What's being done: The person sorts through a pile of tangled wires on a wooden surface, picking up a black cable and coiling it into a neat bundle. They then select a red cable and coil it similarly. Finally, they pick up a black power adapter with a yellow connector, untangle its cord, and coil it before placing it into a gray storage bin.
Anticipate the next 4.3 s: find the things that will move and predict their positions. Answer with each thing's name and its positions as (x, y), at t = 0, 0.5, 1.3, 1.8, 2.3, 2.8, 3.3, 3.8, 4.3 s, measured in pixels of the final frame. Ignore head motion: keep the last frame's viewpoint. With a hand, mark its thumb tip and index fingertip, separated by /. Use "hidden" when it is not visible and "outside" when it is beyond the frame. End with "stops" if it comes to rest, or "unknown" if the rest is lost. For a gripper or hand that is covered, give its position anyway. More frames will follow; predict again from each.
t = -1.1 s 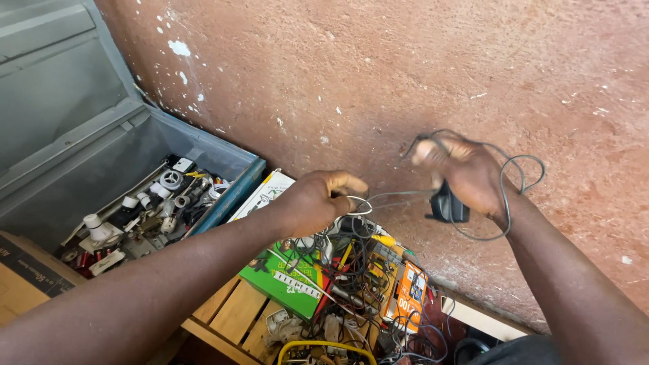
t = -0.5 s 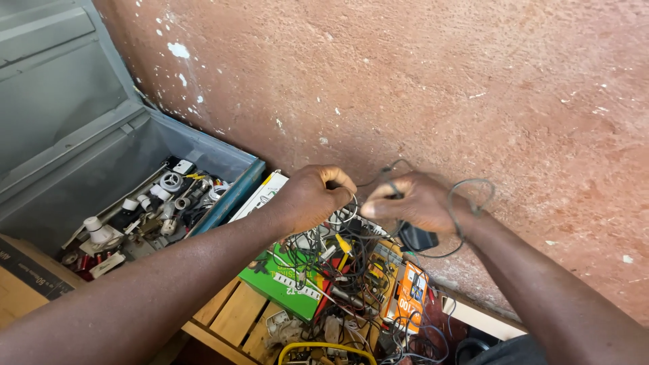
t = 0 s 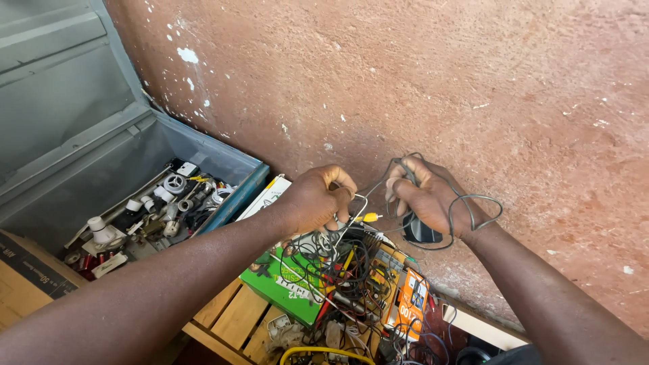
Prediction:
black power adapter with cord: (421, 229) (424, 194) (474, 183) (463, 211) (396, 223) (422, 206) (429, 208) (459, 178) (440, 190)
tangle of white and black wires: (330, 239) (334, 238) (334, 252) (321, 224) (329, 236) (328, 239) (330, 229) (333, 249) (331, 292)
left hand: (349, 195)/(355, 193) (355, 197)/(364, 200) (356, 222)/(353, 228) (349, 161)/(359, 169) (363, 174)/(363, 186) (353, 211)/(355, 198) (347, 202)/(339, 195) (340, 242)/(327, 235) (348, 201)/(348, 198)
right hand: (392, 185)/(386, 186) (437, 137)/(433, 144) (500, 109)/(493, 114) (425, 157)/(426, 147) (357, 178)/(355, 160) (401, 156)/(397, 151) (408, 156)/(407, 153) (475, 116)/(478, 122) (431, 130)/(435, 132)

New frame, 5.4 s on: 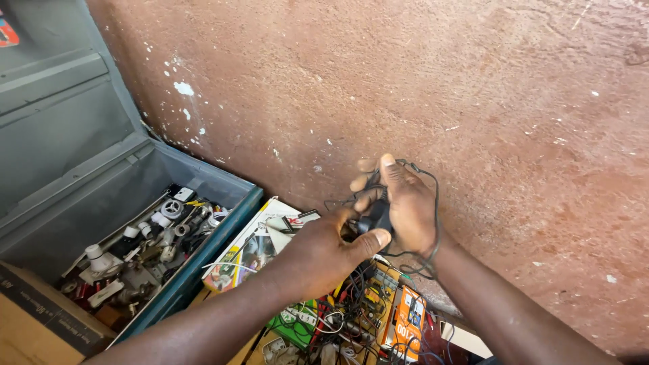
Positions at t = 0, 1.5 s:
black power adapter with cord: (374, 220) (200, 147)
left hand: (370, 230)/(363, 224) (191, 111)/(214, 162)
right hand: (383, 158)/(359, 168) (413, 192)/(407, 191)

